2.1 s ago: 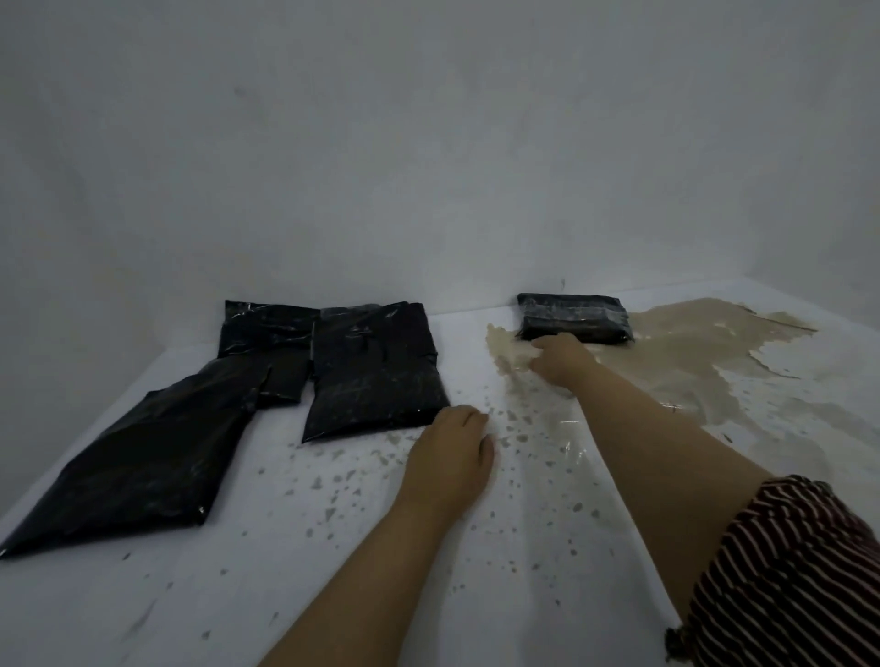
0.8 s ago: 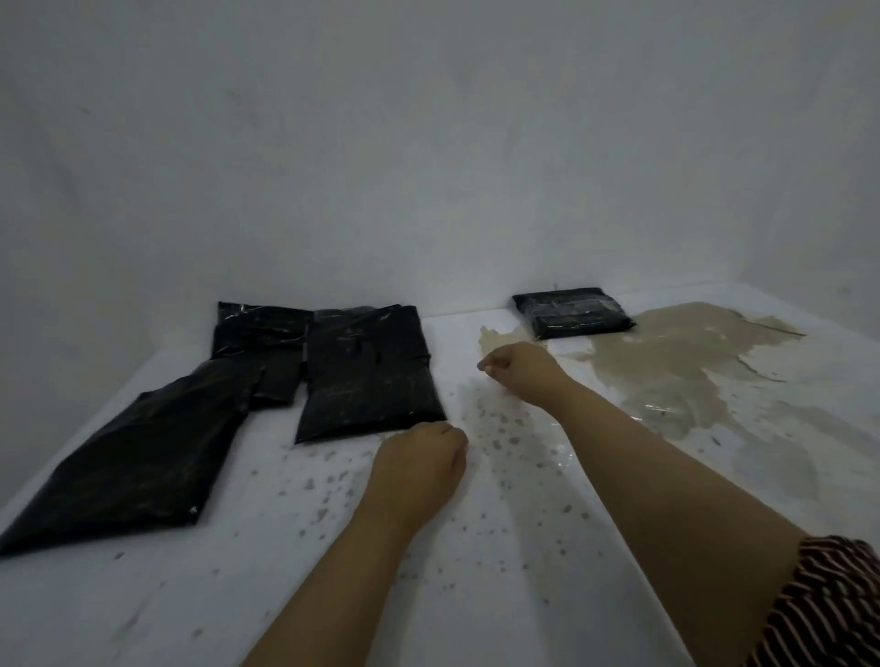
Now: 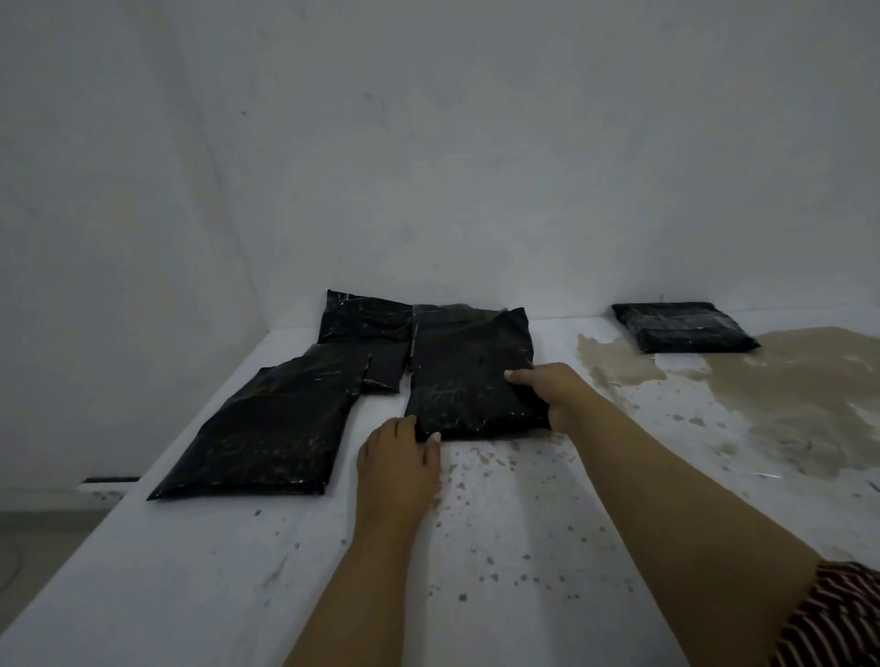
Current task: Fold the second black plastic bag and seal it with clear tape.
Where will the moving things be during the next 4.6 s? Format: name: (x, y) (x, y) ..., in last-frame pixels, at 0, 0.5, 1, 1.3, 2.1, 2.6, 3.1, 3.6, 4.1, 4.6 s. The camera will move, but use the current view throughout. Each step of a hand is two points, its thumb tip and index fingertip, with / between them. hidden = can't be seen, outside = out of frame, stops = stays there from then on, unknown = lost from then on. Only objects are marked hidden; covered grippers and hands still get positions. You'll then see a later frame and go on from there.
black plastic bag: (473, 375) (477, 408) (498, 465) (499, 433) (506, 442) (507, 444) (505, 448) (506, 462) (506, 480) (514, 491)
left hand: (430, 428)/(413, 414) (437, 397)/(411, 392) (452, 449)/(449, 432) (421, 404)/(445, 405) (428, 340)/(427, 328) (407, 315)/(410, 311) (413, 333)/(416, 328) (429, 377)/(433, 377) (434, 421)/(437, 410) (478, 446)/(469, 425)
right hand: (502, 376)/(509, 381) (530, 428)/(521, 405) (556, 464)/(533, 451) (578, 416)/(548, 418) (590, 325)/(575, 318) (609, 295)/(592, 300) (594, 320)/(581, 318) (582, 367)/(574, 368) (588, 414)/(582, 405) (574, 434)/(564, 428)

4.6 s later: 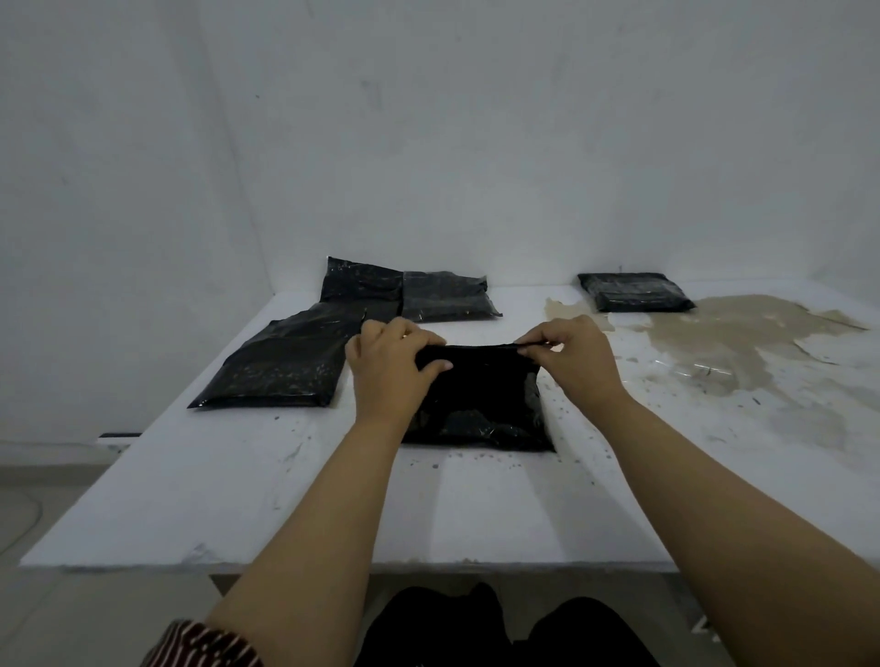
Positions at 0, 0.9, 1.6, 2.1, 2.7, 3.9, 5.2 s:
left hand: (449, 359)/(443, 344) (447, 370)/(452, 363) (472, 442)/(461, 437) (400, 368)/(377, 372) (415, 383)/(419, 363) (472, 394)/(470, 357) (500, 429)/(488, 366)
right hand: (522, 351)/(514, 345) (493, 361)/(483, 355) (493, 403)/(483, 400) (465, 445)/(469, 400) (467, 424)/(453, 389) (495, 389)/(503, 406) (551, 388)/(548, 379)

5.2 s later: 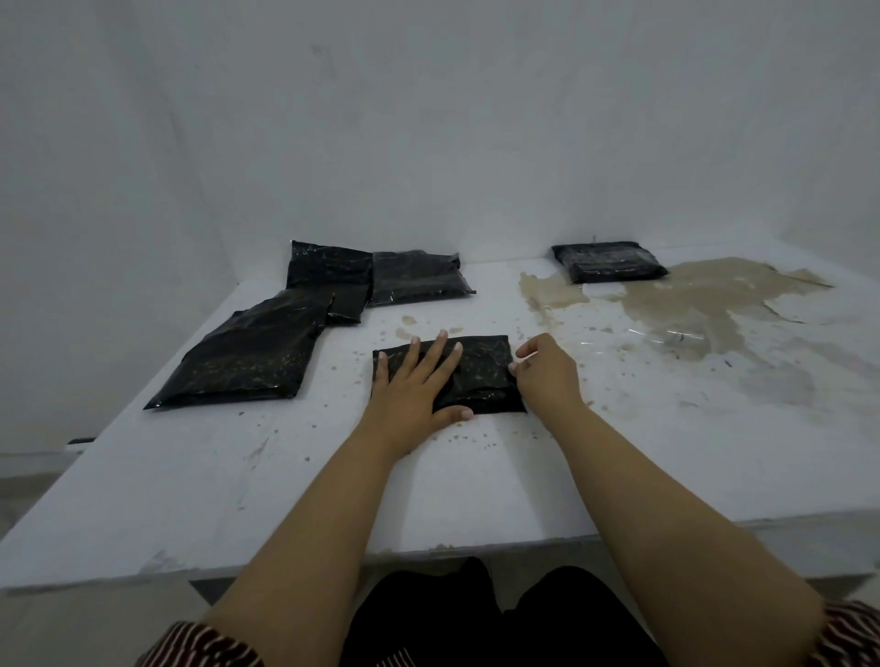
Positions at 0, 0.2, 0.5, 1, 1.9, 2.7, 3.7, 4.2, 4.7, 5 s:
black plastic bag: (452, 374) (454, 373) (474, 368) (490, 361) (490, 361) (489, 361) (480, 377) (475, 385) stops
strip of clear tape: (590, 349) (590, 349) (590, 349) (590, 349) hidden hidden (560, 305) (513, 349) (493, 346) (494, 356)
left hand: (474, 408)/(459, 345) (474, 403)/(476, 357) (498, 397)/(497, 353) (507, 369)/(509, 345) (505, 372)/(508, 346) (505, 374)/(507, 346) (503, 393)/(500, 361) (456, 327)/(503, 362) (452, 345)/(455, 356) (447, 342)/(452, 353)
right hand: (525, 364)/(521, 354) (547, 354)/(542, 366) (610, 350)/(615, 344) (612, 343)/(624, 355) (615, 348)/(609, 349) (609, 354)/(627, 364) (575, 295)/(552, 267) (496, 306)/(486, 277) (505, 349)/(482, 320) (524, 372)/(515, 360)

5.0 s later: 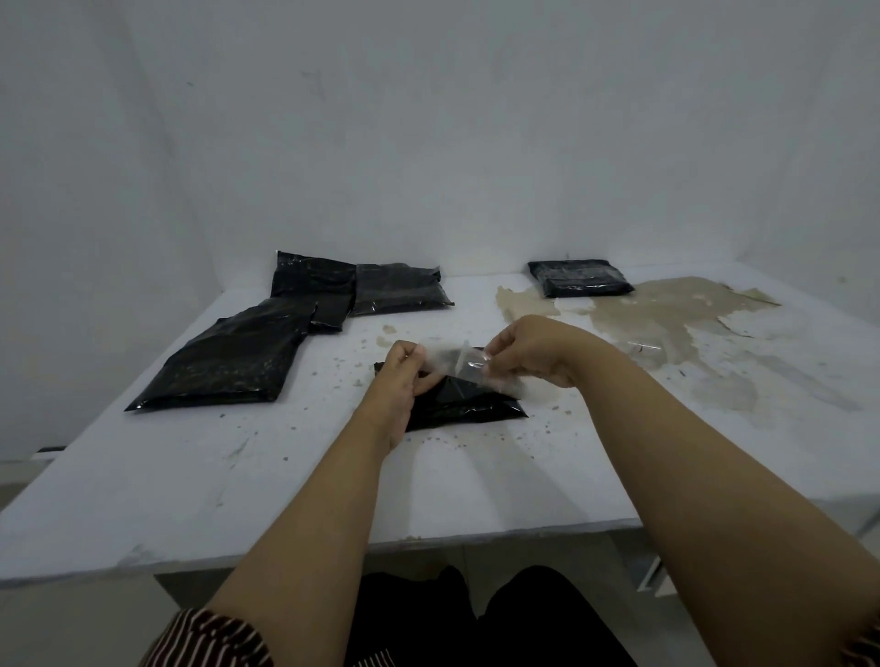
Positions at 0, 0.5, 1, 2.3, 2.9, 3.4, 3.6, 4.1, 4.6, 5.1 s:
strip of clear tape: (465, 363) (460, 346) (456, 370) (452, 353) (456, 348) (446, 357) (448, 361) (443, 377) (446, 393) (451, 402)
left hand: (422, 349)/(426, 360) (403, 344)/(408, 353) (395, 346)/(399, 356) (389, 356)/(390, 363) (387, 336)/(395, 351) (373, 340)/(378, 352) (373, 350)/(377, 365) (373, 379)/(366, 396) (383, 400)/(368, 425) (385, 406)/(370, 430)
right hand: (492, 378)/(484, 367) (516, 346)/(519, 339) (498, 343)/(506, 356) (542, 342)/(536, 340) (528, 337)/(531, 345) (518, 349)/(515, 350) (522, 354)/(519, 354) (522, 353)/(521, 357) (524, 363)/(521, 369) (526, 376)/(524, 380)

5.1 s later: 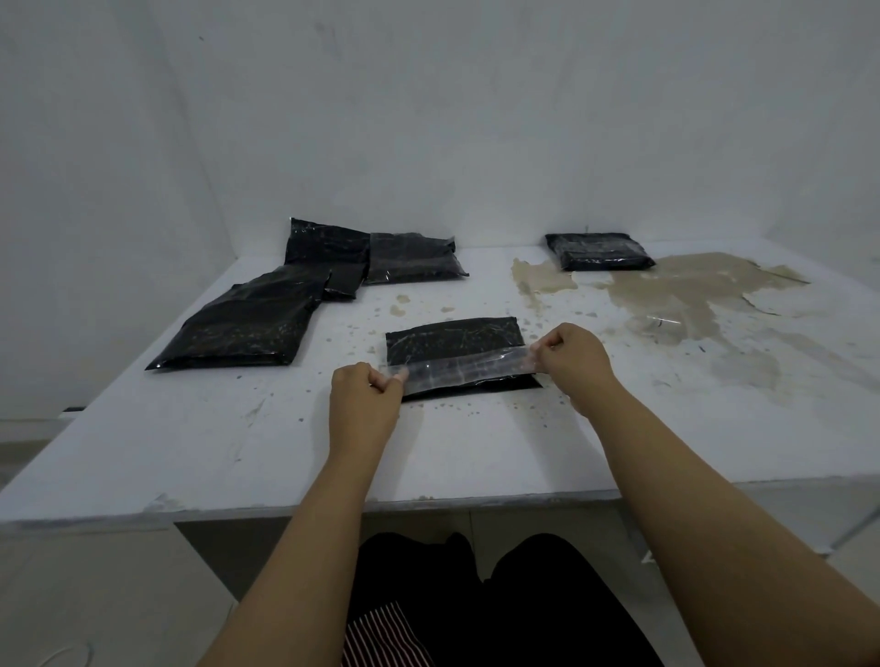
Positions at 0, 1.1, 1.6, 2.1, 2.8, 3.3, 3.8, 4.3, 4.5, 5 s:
black plastic bag: (459, 358) (459, 358) (457, 357) (456, 358) (457, 359) (459, 356) (460, 357) (448, 341) (447, 335) (451, 330)
strip of clear tape: (465, 370) (464, 374) (456, 376) (444, 375) (444, 380) (457, 377) (468, 379) (469, 355) stops
left hand: (399, 372)/(385, 394) (402, 373)/(386, 396) (401, 373)/(385, 398) (389, 359)/(377, 396) (379, 368)/(351, 350) (439, 374)/(425, 333) (471, 324)/(448, 301) (458, 314)/(437, 309) (454, 310)/(435, 303) (474, 283)/(446, 294)
right hand: (542, 346)/(540, 350) (529, 351)/(543, 369) (501, 358)/(475, 347) (451, 387)/(439, 356) (440, 396)/(433, 363) (477, 377)/(466, 341) (490, 367)/(488, 334) (489, 342)/(510, 309) (503, 331)/(527, 309) (521, 333)/(514, 328)

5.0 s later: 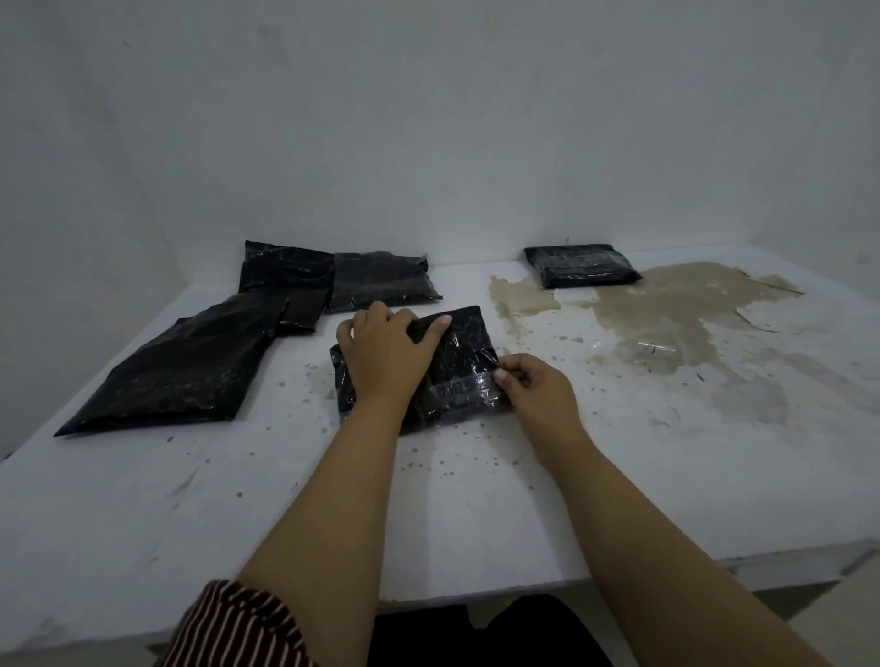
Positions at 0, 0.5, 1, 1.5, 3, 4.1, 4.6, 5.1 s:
black plastic bag: (419, 371) (418, 362) (417, 354) (442, 352) (435, 341) (447, 335) stops
strip of clear tape: (440, 395) (438, 389) (435, 382) (462, 384) (445, 365) (449, 360) (441, 368) (445, 370)
left hand: (444, 316)/(414, 327) (443, 302)/(416, 323) (441, 290)/(419, 312) (446, 330)/(412, 298) (444, 380)/(372, 343) (422, 376)/(394, 336) (339, 345)/(393, 352) (354, 340)/(400, 356)
right hand: (499, 372)/(491, 367) (521, 362)/(507, 355) (487, 376)/(486, 367) (494, 372)/(486, 374) (452, 385)/(480, 353) (495, 364)/(492, 351) (492, 354)/(481, 364) (500, 352)/(489, 363)

